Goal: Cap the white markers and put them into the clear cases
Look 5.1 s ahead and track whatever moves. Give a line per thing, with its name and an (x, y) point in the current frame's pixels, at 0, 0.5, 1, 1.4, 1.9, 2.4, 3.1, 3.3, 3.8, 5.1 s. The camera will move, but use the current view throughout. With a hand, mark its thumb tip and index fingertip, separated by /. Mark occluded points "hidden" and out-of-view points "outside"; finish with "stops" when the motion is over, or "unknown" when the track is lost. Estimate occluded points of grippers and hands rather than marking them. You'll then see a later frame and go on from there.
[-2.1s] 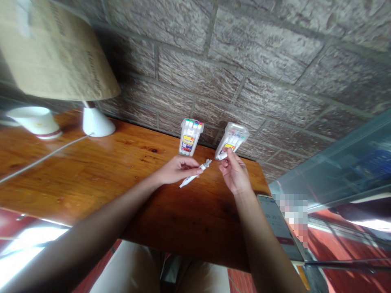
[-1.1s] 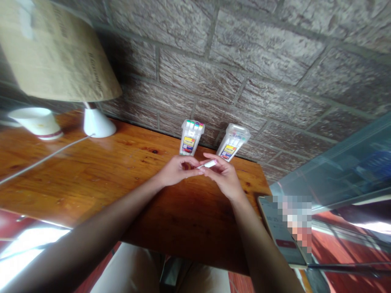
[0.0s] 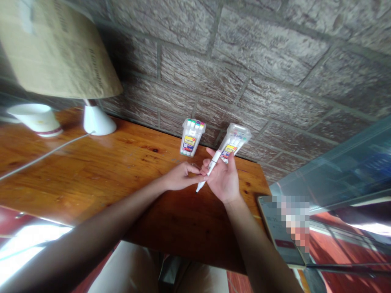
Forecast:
white marker: (208, 172) (215, 180) (210, 180) (194, 151) (185, 143) (183, 143) (187, 149) (189, 151) (195, 155) (217, 169)
long white marker cap: (216, 157) (225, 166) (222, 167) hidden hidden hidden hidden hidden hidden hidden
right hand: (230, 150)/(208, 151) (228, 154)/(216, 157) (224, 156)/(213, 158) (214, 158)/(215, 158) (209, 162)/(209, 164) (207, 161)/(208, 158) (205, 159)/(204, 163) (203, 163)/(201, 161) (203, 164)/(201, 159) (246, 153)/(216, 150)

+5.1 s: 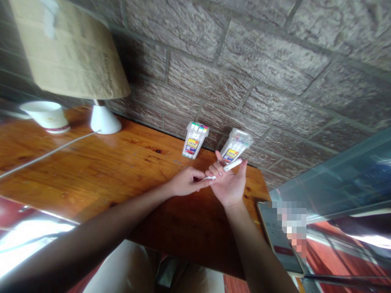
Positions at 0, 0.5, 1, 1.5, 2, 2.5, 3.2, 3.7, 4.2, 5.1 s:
white marker: (219, 173) (219, 175) (221, 177) (220, 176) (222, 178) (221, 178) (216, 160) (225, 121) (203, 118) (196, 130)
left hand: (213, 183)/(199, 190) (212, 189)/(197, 191) (212, 191)/(196, 192) (213, 189)/(198, 192) (213, 189)/(200, 193) (213, 188)/(201, 193) (205, 158)/(207, 172) (202, 156)/(202, 171) stops
right hand: (247, 158)/(219, 154) (243, 158)/(223, 163) (243, 162)/(230, 168) (247, 159)/(229, 169) (244, 162)/(231, 170) (243, 159)/(230, 171) (218, 162)/(219, 155) (232, 117)/(235, 117) (201, 115)/(207, 107) (196, 127)/(194, 125)

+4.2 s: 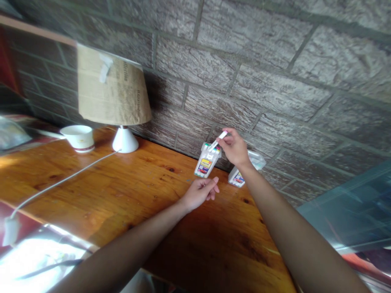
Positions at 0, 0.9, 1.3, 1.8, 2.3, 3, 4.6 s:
white marker: (218, 141) (210, 151) hidden hidden hidden hidden hidden
clear plastic marker case: (207, 160) (207, 160) (207, 160) (207, 160) (208, 161) (209, 168) (221, 188)
left hand: (220, 178)/(218, 192) (220, 179)/(217, 193) (219, 178)/(217, 192) (206, 168)/(203, 166) (210, 178)/(204, 162) (211, 179)/(206, 166) (223, 199)/(219, 187)
right hand: (216, 139)/(221, 131) (210, 148)/(208, 146) (212, 146)/(208, 146) (222, 174)/(223, 171) (208, 182)/(218, 164) (212, 186)/(214, 172) (249, 179)/(236, 169)

